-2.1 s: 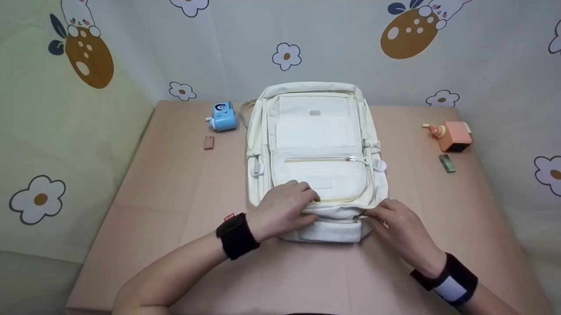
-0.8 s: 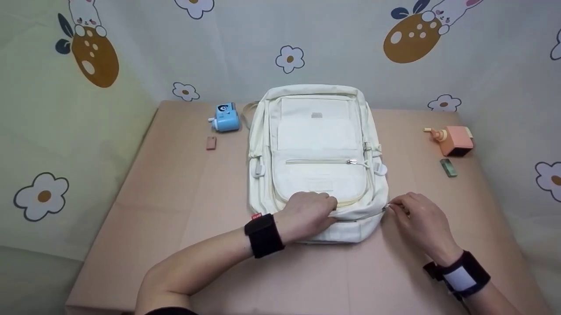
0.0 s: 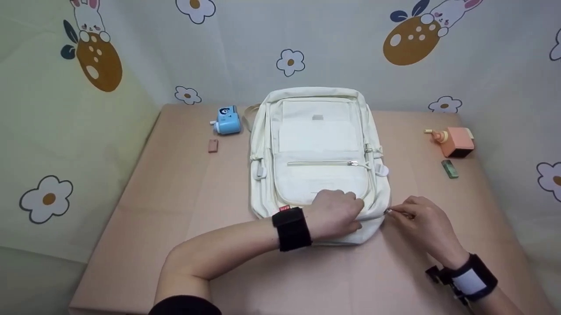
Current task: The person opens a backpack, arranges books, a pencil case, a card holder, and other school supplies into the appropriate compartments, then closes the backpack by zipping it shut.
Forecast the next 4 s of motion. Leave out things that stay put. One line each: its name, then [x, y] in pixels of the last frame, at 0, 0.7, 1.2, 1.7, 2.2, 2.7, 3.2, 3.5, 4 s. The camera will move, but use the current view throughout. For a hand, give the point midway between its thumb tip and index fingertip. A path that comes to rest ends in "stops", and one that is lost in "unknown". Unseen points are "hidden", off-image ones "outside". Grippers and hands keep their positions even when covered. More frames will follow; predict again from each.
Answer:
left hand: [351, 221] [352, 215] [352, 216] [364, 218] [374, 210] [371, 211] [369, 213] stops
right hand: [387, 215] [391, 208] [391, 197] [390, 200] [391, 199] [387, 179] [380, 161] stops

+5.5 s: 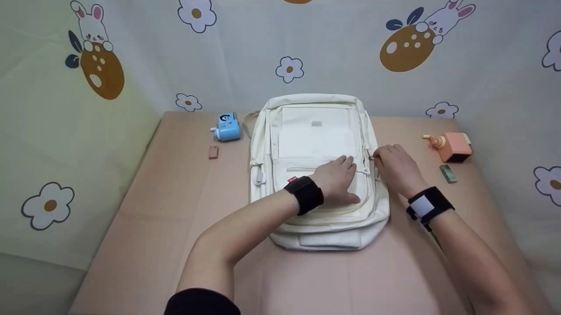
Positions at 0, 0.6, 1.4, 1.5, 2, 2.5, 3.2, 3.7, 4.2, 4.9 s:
left hand: [353, 184] [354, 185] [339, 221] [339, 220] [339, 218] [335, 220] [326, 218] [326, 216] [321, 222] [296, 219]
right hand: [371, 161] [372, 177] [372, 176] [373, 176] [378, 191] [377, 194] [381, 197] [381, 213] [379, 217] [379, 217]

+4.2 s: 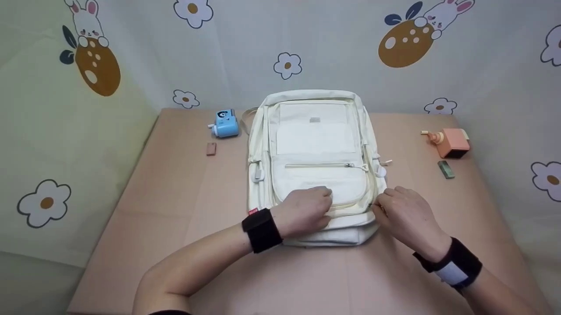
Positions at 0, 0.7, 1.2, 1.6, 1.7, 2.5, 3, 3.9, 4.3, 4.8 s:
left hand: [319, 218] [294, 215] [297, 211] [296, 214] [294, 217] [281, 212] [281, 212] [281, 213] [282, 213] [300, 232]
right hand: [378, 212] [377, 212] [367, 219] [354, 221] [355, 221] [350, 224] [312, 222] [339, 217] [338, 222] [338, 223]

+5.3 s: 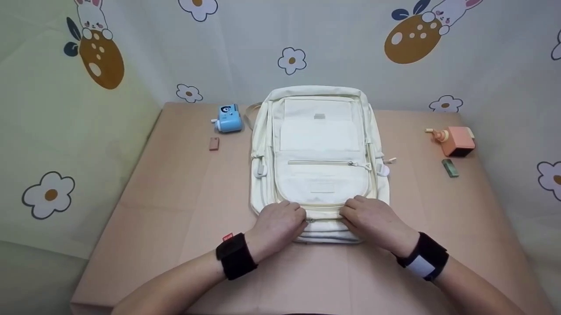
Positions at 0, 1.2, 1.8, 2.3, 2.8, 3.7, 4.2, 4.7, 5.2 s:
left hand: [298, 224] [277, 217] [273, 215] [267, 207] [264, 201] [261, 201] [258, 182] stops
right hand: [340, 220] [310, 220] [313, 218] [311, 214] [311, 215] [300, 211] [301, 211] [287, 215] [285, 209]

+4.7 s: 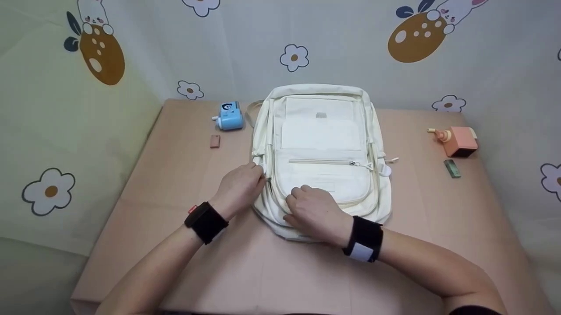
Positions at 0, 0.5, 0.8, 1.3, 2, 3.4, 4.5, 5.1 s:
left hand: [259, 182] [258, 181] [259, 168] [260, 148] [260, 151] [291, 160] [291, 122] [290, 122]
right hand: [287, 214] [285, 208] [285, 208] [286, 208] [327, 219] [365, 150] [457, 129] [451, 144]

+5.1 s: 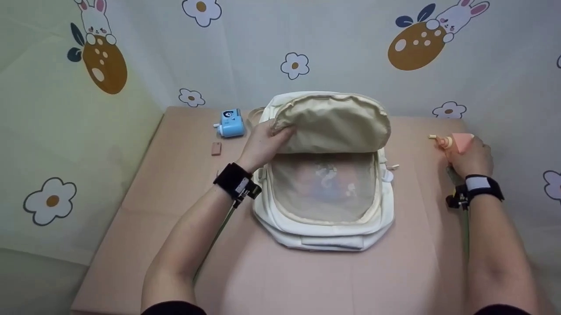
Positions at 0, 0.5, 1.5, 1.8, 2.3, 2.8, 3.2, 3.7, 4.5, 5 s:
pink crank pencil sharpener: [459, 145] [467, 131] [349, 172] stops
left hand: [291, 130] [291, 131] [292, 133] [291, 134] [291, 135] [291, 136] [292, 135] [274, 124] [232, 120] [231, 123]
right hand: [452, 151] [468, 131] [344, 178] [340, 174] [344, 170] [383, 146] [368, 133] [367, 132] stops

